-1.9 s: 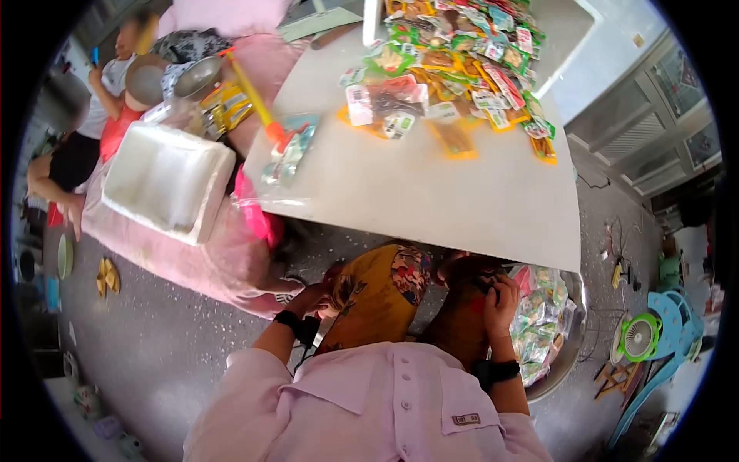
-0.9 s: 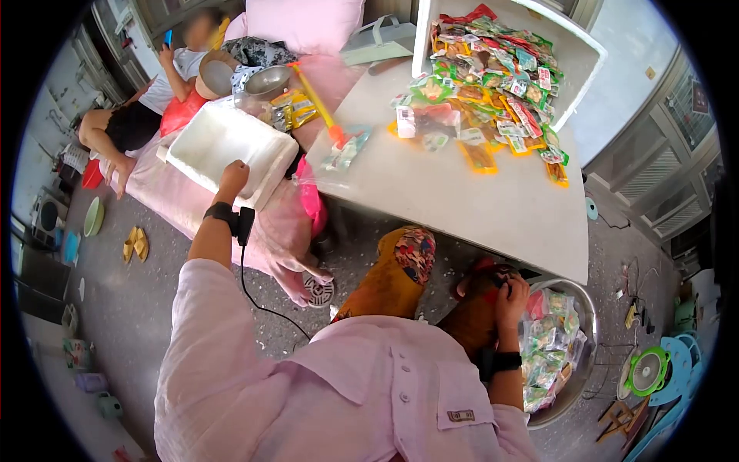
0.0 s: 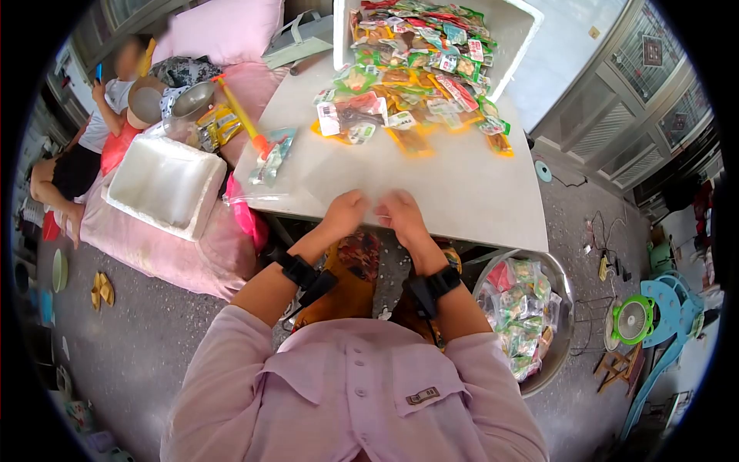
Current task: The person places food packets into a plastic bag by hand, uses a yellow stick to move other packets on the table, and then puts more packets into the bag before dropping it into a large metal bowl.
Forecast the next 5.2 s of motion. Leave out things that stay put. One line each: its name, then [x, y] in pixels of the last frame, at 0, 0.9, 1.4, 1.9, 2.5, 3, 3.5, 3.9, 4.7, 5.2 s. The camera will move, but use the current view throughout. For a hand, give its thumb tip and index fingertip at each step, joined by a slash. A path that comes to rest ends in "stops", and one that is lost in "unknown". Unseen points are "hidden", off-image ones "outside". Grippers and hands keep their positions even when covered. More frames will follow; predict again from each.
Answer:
clear plastic bag: [329, 196] [345, 193] [344, 174] [336, 172] [341, 173] [344, 176] [344, 179] [342, 181] [355, 185] [355, 177]
yellow food packet: [408, 135] [408, 135] [408, 135] [408, 135] [408, 151] [404, 184] [410, 199] [419, 209] [426, 194] [391, 191]
left hand: [366, 200]/[363, 207] [367, 200]/[364, 204] [366, 204]/[370, 183] [364, 200]/[362, 189] [373, 200]/[370, 197] [375, 203]/[373, 194] [378, 203]/[373, 200] [378, 201]/[373, 198] [389, 208]/[387, 206] [392, 207]/[391, 202]
right hand: [385, 193]/[380, 196] [400, 200]/[396, 203] [372, 186]/[370, 185] [389, 182]/[390, 177] [402, 165]/[401, 147] [396, 161]/[403, 143] [411, 186]/[421, 174] [437, 188]/[438, 190] [444, 189]/[442, 187] [413, 199]/[410, 201]

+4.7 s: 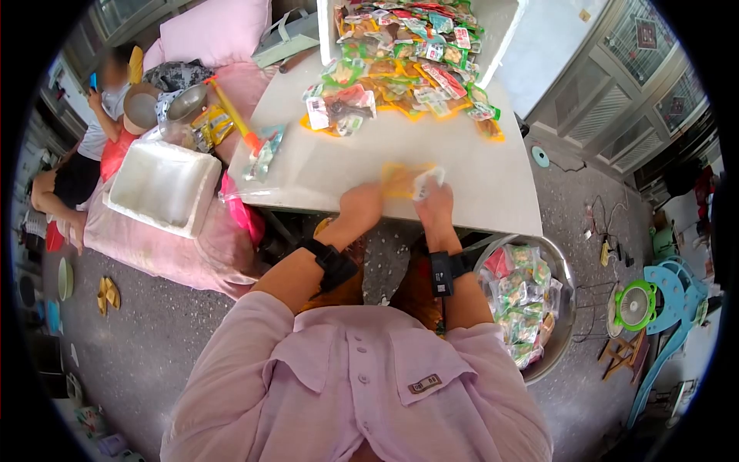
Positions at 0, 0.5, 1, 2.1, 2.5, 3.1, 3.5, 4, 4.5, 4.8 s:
clear plastic bag: [341, 176] [339, 168] [336, 163] [351, 173] [351, 173] [336, 171] [337, 173] [337, 173] [326, 172] [329, 175]
yellow food packet: [411, 181] [377, 180] [357, 175] [339, 167] stops
yellow food packet: [334, 126] [334, 126] [334, 126] [354, 111] [376, 161] [424, 203] [418, 201] [407, 197] [377, 186] [345, 182]
left hand: [377, 197]/[375, 195] [379, 195]/[378, 191] [366, 174]/[360, 171] [336, 103]/[336, 111] [364, 143]/[361, 145] [378, 197]/[374, 183] [372, 202]/[368, 200] [374, 196]/[372, 195] [379, 198]/[380, 191] [380, 198]/[377, 197]
right hand: [431, 176]/[429, 174] [401, 187]/[398, 190] [403, 182]/[402, 183] [410, 177]/[411, 172] [408, 170]/[414, 157] [445, 205]/[443, 198] [436, 203]/[436, 198] [421, 200]/[419, 193] [399, 194]/[400, 191] [385, 186]/[383, 187]

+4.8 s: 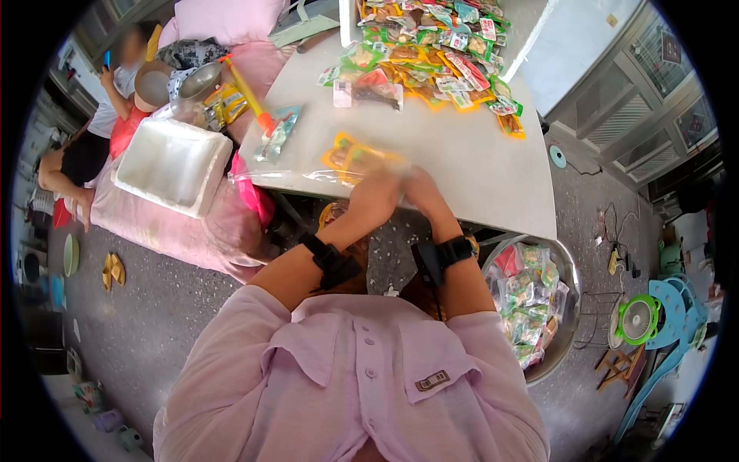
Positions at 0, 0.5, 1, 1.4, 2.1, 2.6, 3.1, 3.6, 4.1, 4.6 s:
yellow food packet: [360, 169] [342, 168] [342, 154] [343, 148] [334, 179] stops
yellow food packet: [458, 94] [458, 94] [455, 91] [451, 90] [425, 152] [405, 192] [418, 212] [424, 219] [415, 233] [438, 199]
left hand: [396, 188]/[393, 187] [387, 191]/[385, 189] [386, 198]/[384, 188] [386, 197]/[385, 187] [402, 199]/[395, 182] [383, 202]/[386, 193] [383, 215]/[389, 200] [391, 222]/[401, 202] [409, 233]/[418, 231] [391, 198]/[383, 182]
right hand: [401, 176]/[399, 177] [402, 171]/[398, 174] [427, 109]/[430, 101] [430, 97]/[431, 97] [445, 163]/[440, 162] [447, 200]/[436, 199] [438, 216]/[434, 199] [440, 223]/[436, 205] [443, 226]/[415, 232] [467, 217]/[464, 216]

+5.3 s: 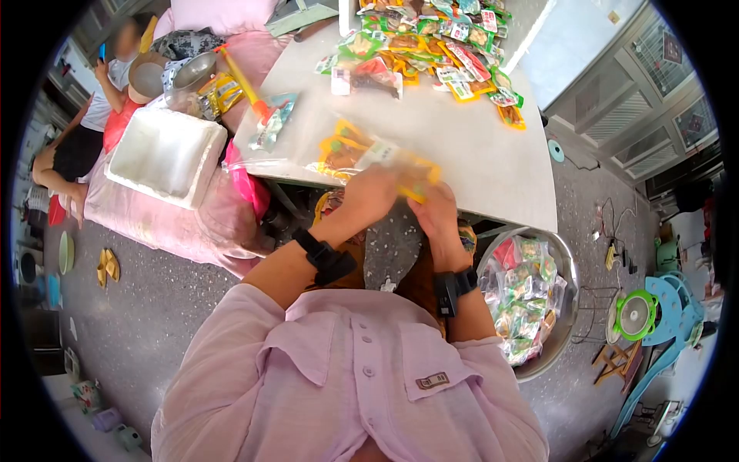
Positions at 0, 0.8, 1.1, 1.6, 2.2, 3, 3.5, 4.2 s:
clear plastic bag: [346, 151] [347, 154] [352, 153] [383, 144] [385, 216] [495, 337] [495, 337] hidden
yellow food packet: [400, 167] [363, 153] [364, 153] [381, 146] [402, 232] [502, 341] hidden hidden
left hand: [395, 183]/[393, 181] [384, 210]/[394, 191] [374, 207]/[386, 194] [364, 124]/[366, 120] [408, 209]/[416, 202] [355, 232]/[361, 220] [301, 208]/[298, 195] [183, 168]/[181, 169]
right hand: [424, 180]/[422, 177] [424, 166]/[423, 159] [411, 163]/[406, 157] [434, 146]/[433, 142] [470, 237]/[475, 232] [570, 307]/[570, 307] [523, 254]/[522, 252] [452, 224]/[451, 220]

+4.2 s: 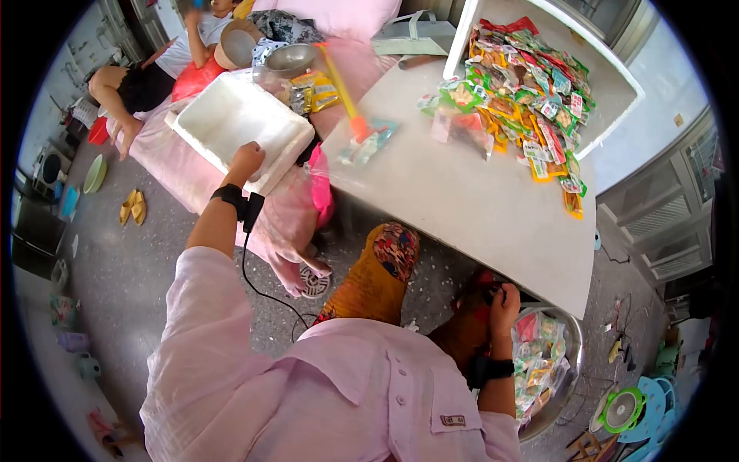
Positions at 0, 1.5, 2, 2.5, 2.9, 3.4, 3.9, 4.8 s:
clear plastic bag: hidden [408, 205] [426, 208] [433, 192] [424, 173] stops
clear packet of dark meat: [462, 133] [462, 133] [462, 133] [462, 133] [462, 133] [459, 133] [446, 150] [454, 165]
red food packet: [466, 119] [466, 119] [466, 119] [466, 119] [466, 119] [466, 119] [466, 119] [453, 144]
left hand: [261, 151]/[258, 152] [444, 235]/[441, 238] [452, 238]/[453, 240] [447, 224]/[446, 217] [445, 206]/[442, 208] stops
right hand: [503, 292]/[504, 288] [454, 224]/[450, 222] [458, 227]/[455, 231] [450, 217]/[448, 215] [491, 172]/[492, 170] [482, 143]/[489, 136] [463, 145]/[458, 141] [456, 156]/[454, 142]

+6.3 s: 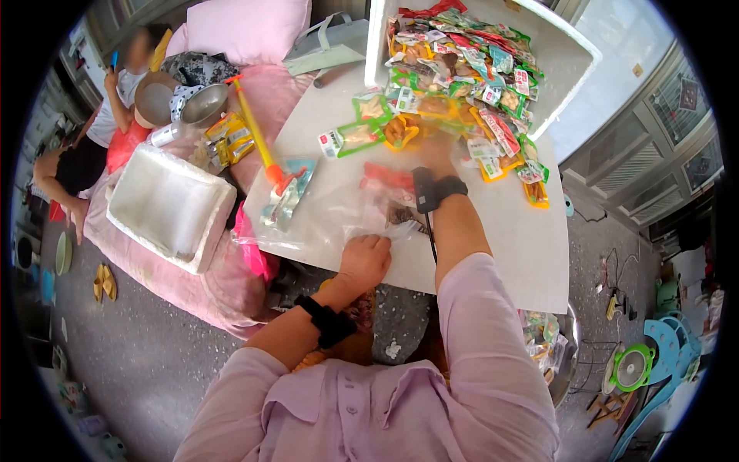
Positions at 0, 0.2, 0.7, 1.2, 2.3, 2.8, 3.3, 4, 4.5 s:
clear plastic bag: [354, 219] [354, 218] [360, 218] [356, 219] [376, 261] [378, 258] [365, 264] [382, 273] [369, 261]
yellow food packet: [435, 144] [439, 153] [464, 219] hidden [461, 293] [453, 303] [451, 299] [434, 281] [414, 270]
yellow food packet: hidden [452, 143] [481, 203] stops
yellow food packet: hidden hidden hidden [441, 146] [473, 239] stops
left hand: [385, 252]/[383, 250] [385, 251]/[384, 249] [385, 251]/[383, 251] [386, 252]/[384, 250] [413, 287]/[410, 285] [413, 290]/[410, 284] [411, 285]/[407, 281] [418, 298]/[418, 293] [399, 287]/[400, 282]
right hand: [423, 145]/[424, 138] [445, 165]/[447, 168] [494, 187]/[503, 186] [434, 160]/[435, 152] [487, 302]/[483, 292] [483, 310]/[479, 300] [481, 304]/[479, 295] [455, 280]/[451, 271] [442, 275]/[439, 267]

